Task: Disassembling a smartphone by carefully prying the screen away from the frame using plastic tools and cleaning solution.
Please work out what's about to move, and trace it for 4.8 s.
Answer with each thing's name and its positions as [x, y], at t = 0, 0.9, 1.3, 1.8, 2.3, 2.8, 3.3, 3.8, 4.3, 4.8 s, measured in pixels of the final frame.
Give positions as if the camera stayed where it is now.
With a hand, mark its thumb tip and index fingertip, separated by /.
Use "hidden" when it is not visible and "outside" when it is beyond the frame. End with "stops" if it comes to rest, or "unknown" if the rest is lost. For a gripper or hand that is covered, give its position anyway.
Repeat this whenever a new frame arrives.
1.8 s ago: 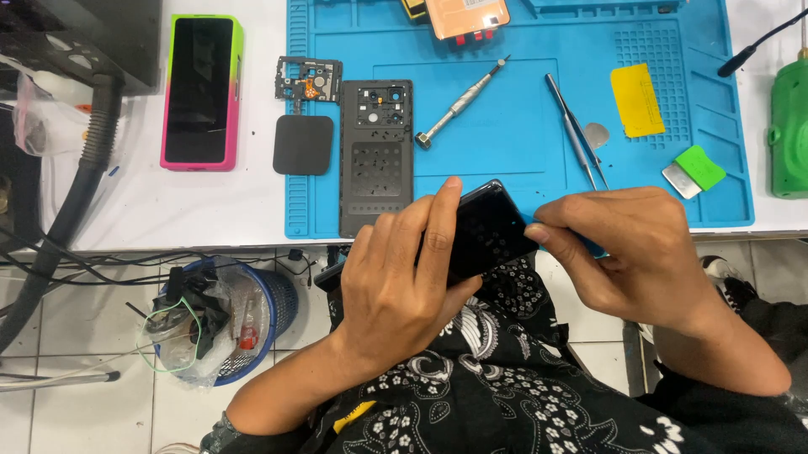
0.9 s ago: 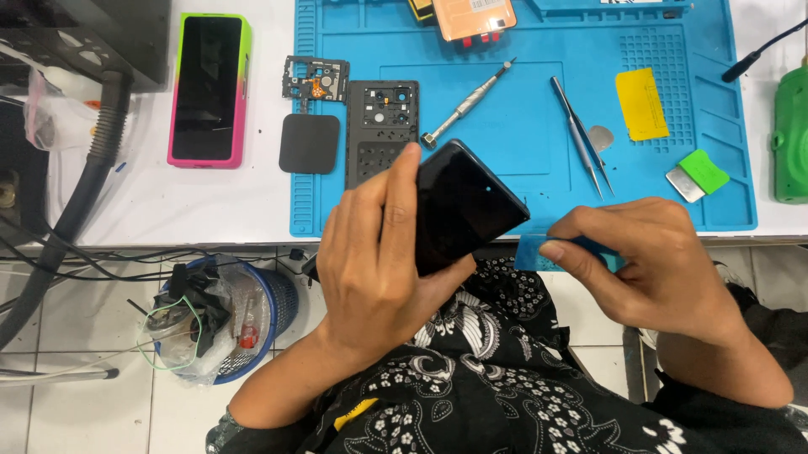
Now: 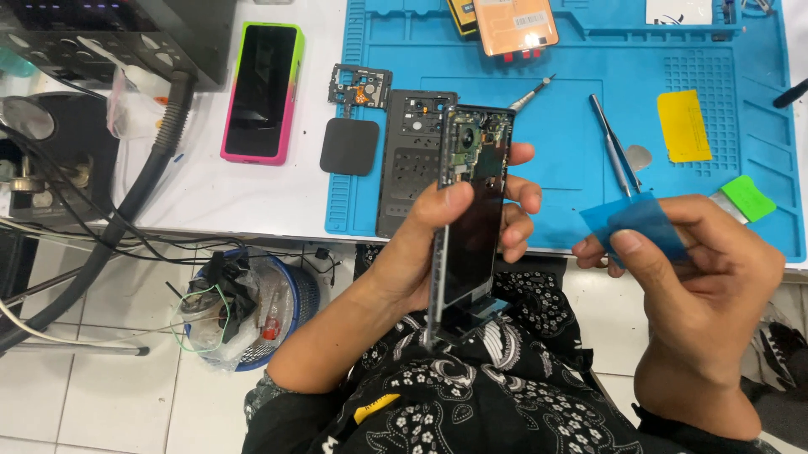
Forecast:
black smartphone with exposed back: [470, 224] [454, 205] [462, 201] [480, 241] [479, 264] [485, 174] [524, 156] [567, 169] [561, 189] [508, 205]
thin translucent blue plastic pry card: [631, 227] [574, 197] [570, 192] [563, 189] stops
left hand: [467, 186]/[530, 153] [380, 130]/[533, 128] [398, 126]/[531, 124] [417, 212]/[555, 177] [422, 276]/[540, 233] [452, 137]/[519, 102] [547, 171]/[512, 82] [547, 204]/[514, 98] [548, 230]/[515, 117] [440, 164]/[569, 142]
right hand: [614, 227]/[622, 232] [573, 192]/[579, 197] [568, 191]/[581, 179] [648, 180]/[672, 175] [644, 190]/[611, 197] [691, 270]/[584, 220] [518, 229]/[536, 211] [598, 227]/[593, 195] [604, 235]/[581, 217] [548, 254]/[533, 236]

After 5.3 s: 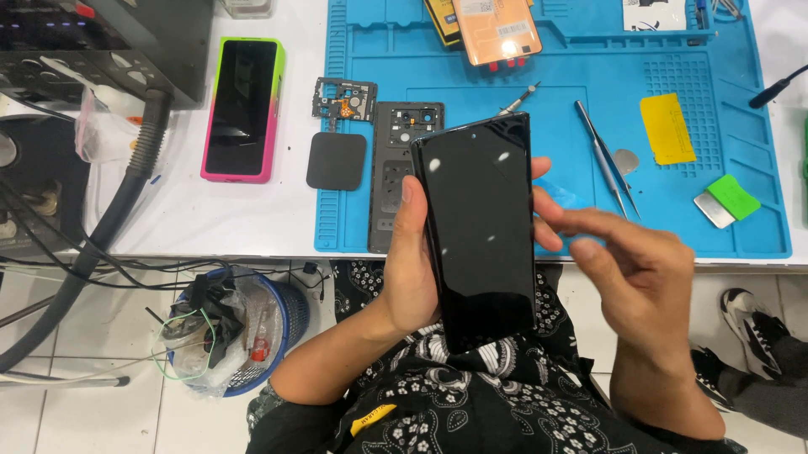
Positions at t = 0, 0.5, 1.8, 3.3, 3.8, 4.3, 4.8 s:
black smartphone with exposed back: [480, 230] [474, 233] [474, 272] [474, 272] [484, 278] [461, 263] [466, 261]
thin translucent blue plastic pry card: [555, 197] [555, 197] [608, 231] [592, 253] [580, 261] [563, 245] [555, 254]
left hand: [405, 177]/[545, 168] [418, 170]/[535, 175] [405, 204]/[466, 206] [400, 228]/[456, 230] [423, 225]/[534, 218] [392, 205]/[446, 188] [401, 202]/[454, 196]
right hand: [576, 239]/[559, 215] [545, 221]/[560, 182] [589, 228]/[590, 257] [573, 248]/[562, 265] [562, 281]/[573, 286] [548, 283]/[536, 260] [545, 268]/[563, 300]

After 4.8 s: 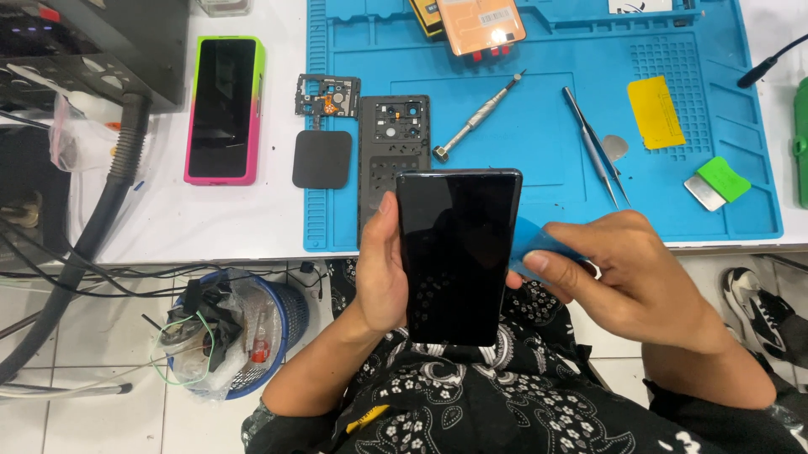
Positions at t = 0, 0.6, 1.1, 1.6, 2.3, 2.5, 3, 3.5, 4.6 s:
black smartphone with exposed back: [456, 256] [463, 265] [460, 272] [453, 278] [476, 281] [481, 283] [493, 291] [494, 284] [494, 282]
thin translucent blue plastic pry card: [543, 246] [546, 263] [544, 248] [543, 269] [576, 284] [575, 286] [544, 295] [538, 293] [536, 285]
left hand: [387, 199]/[441, 191] [393, 215]/[451, 206] [391, 224]/[457, 224] [380, 222]/[433, 215] [406, 275]/[507, 279] [412, 281]/[508, 277] [426, 286]/[523, 286] [446, 281]/[526, 280] [447, 279]/[512, 293]
right hand: [533, 261]/[553, 292] [536, 273]/[546, 298] [523, 257]/[528, 271] [528, 268]/[521, 260] [562, 296]/[573, 273] [566, 286]/[573, 270] [551, 295]/[554, 280] [534, 268]/[544, 273] [534, 294]/[551, 277]

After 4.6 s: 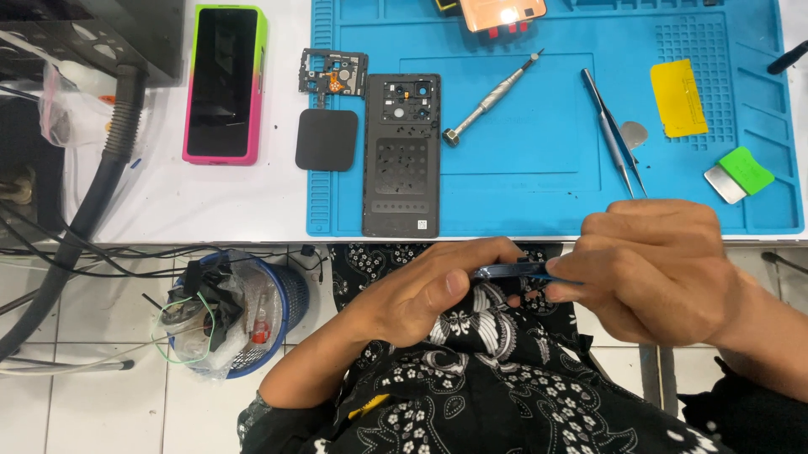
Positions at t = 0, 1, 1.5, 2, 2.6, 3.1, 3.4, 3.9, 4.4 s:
left hand: [460, 271]/[523, 285] [471, 278]/[526, 257] [472, 275]/[532, 274] [472, 271]/[532, 280] [474, 260]/[535, 288] [474, 264]/[530, 297] [479, 265]/[534, 297] [477, 265]/[538, 292] [477, 265]/[530, 292]
right hand: [548, 287]/[566, 270] [586, 247]/[572, 269] [562, 261]/[558, 266] [560, 271]/[560, 258] [590, 228]/[570, 263] [584, 239]/[572, 264] [581, 242]/[569, 268] [578, 252]/[576, 264] [564, 275]/[577, 268]

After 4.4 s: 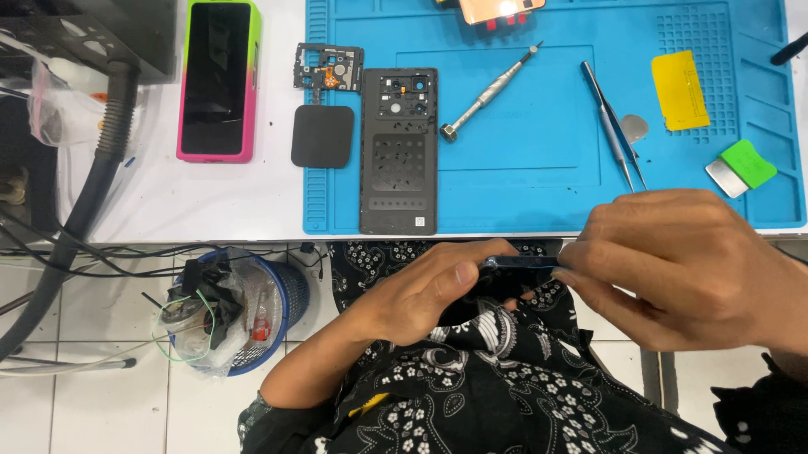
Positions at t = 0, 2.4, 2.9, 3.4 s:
black smartphone with exposed back: [508, 272] [572, 275] [557, 274] [528, 262]
thin translucent blue plastic pry card: [545, 264] [640, 157] [615, 155] [574, 148]
left hand: [474, 263]/[530, 289] [549, 168]/[653, 233] [528, 170]/[637, 241] [501, 168]/[597, 229]

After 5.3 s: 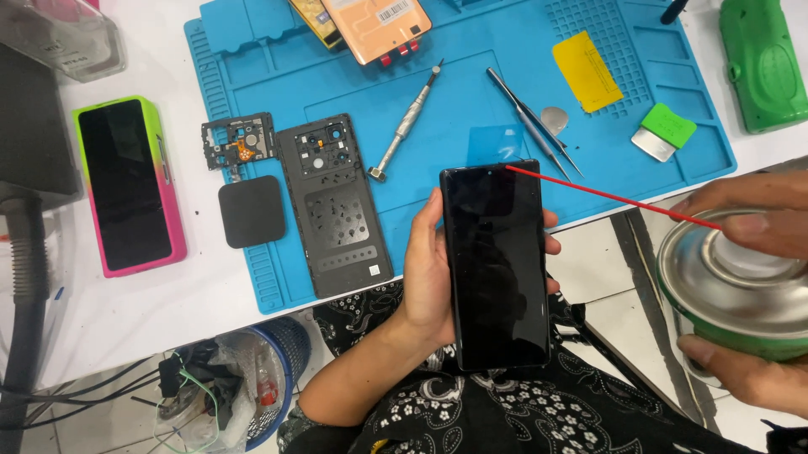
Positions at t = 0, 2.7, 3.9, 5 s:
black smartphone with exposed back: [496, 265] [506, 290] [513, 338] [511, 338]
thin translucent blue plastic pry card: [495, 145] [520, 174] [552, 238] [541, 241]
left hand: [442, 184]/[537, 188] [469, 216]/[564, 223] [480, 261]/[569, 279] [477, 264]/[557, 288]

